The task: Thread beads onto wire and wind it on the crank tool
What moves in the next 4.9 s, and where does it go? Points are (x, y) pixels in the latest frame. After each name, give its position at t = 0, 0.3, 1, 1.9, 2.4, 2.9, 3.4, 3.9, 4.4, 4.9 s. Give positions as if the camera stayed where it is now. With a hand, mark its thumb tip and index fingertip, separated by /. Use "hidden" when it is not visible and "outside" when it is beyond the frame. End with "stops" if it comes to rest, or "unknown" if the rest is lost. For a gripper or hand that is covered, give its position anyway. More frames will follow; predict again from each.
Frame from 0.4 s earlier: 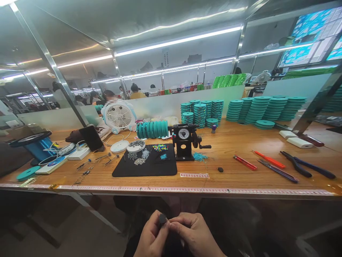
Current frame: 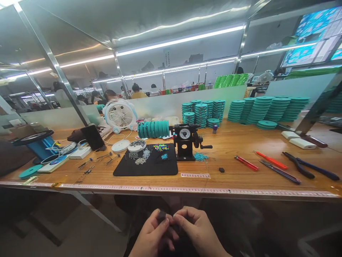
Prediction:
thin wire strand: (172, 218) (172, 219) (170, 220) (168, 219) (168, 223) (170, 218) (170, 219) (171, 223) stops
left hand: (171, 218)/(169, 221) (176, 222)/(171, 228) (164, 212)/(162, 222) (164, 215)/(164, 227) (167, 217)/(165, 226) (172, 219)/(170, 224) (171, 218)/(169, 229) (165, 213)/(163, 224) stops
right hand: (174, 216)/(176, 228) (171, 215)/(175, 225) (177, 224)/(173, 225) (173, 219)/(172, 225) (167, 224)/(167, 231) (171, 214)/(174, 226) (171, 214)/(174, 225) (178, 227)/(181, 235) stops

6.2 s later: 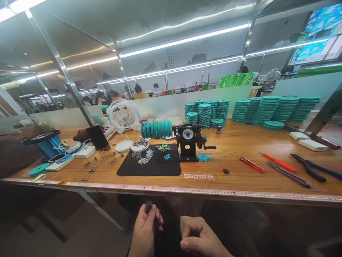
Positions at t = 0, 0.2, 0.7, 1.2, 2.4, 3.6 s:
thin wire strand: (168, 228) (170, 218) (173, 220) (171, 216) stops
left hand: (157, 203)/(155, 214) (165, 207)/(162, 212) (176, 220)/(172, 229) (165, 212)/(161, 222) stops
right hand: (180, 246)/(188, 252) (178, 223)/(181, 235) (174, 216)/(176, 226) (178, 217)/(179, 226) (178, 218)/(181, 225) (177, 217)/(180, 222)

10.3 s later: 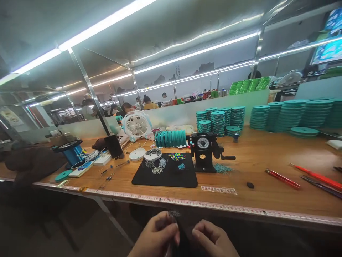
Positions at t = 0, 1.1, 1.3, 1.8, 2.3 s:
thin wire strand: (184, 229) (183, 239) (188, 228) (187, 228) (188, 237)
left hand: (173, 216)/(170, 229) (184, 222)/(183, 234) (185, 224)/(181, 236) (189, 229)/(188, 236) (186, 227)/(186, 237)

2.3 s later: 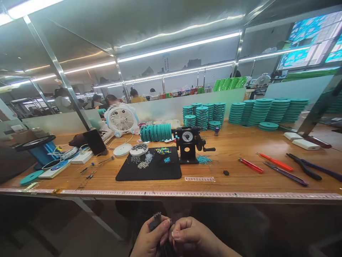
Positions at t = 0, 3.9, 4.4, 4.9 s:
right hand: (174, 236)/(177, 241) (176, 231)/(172, 225) unknown

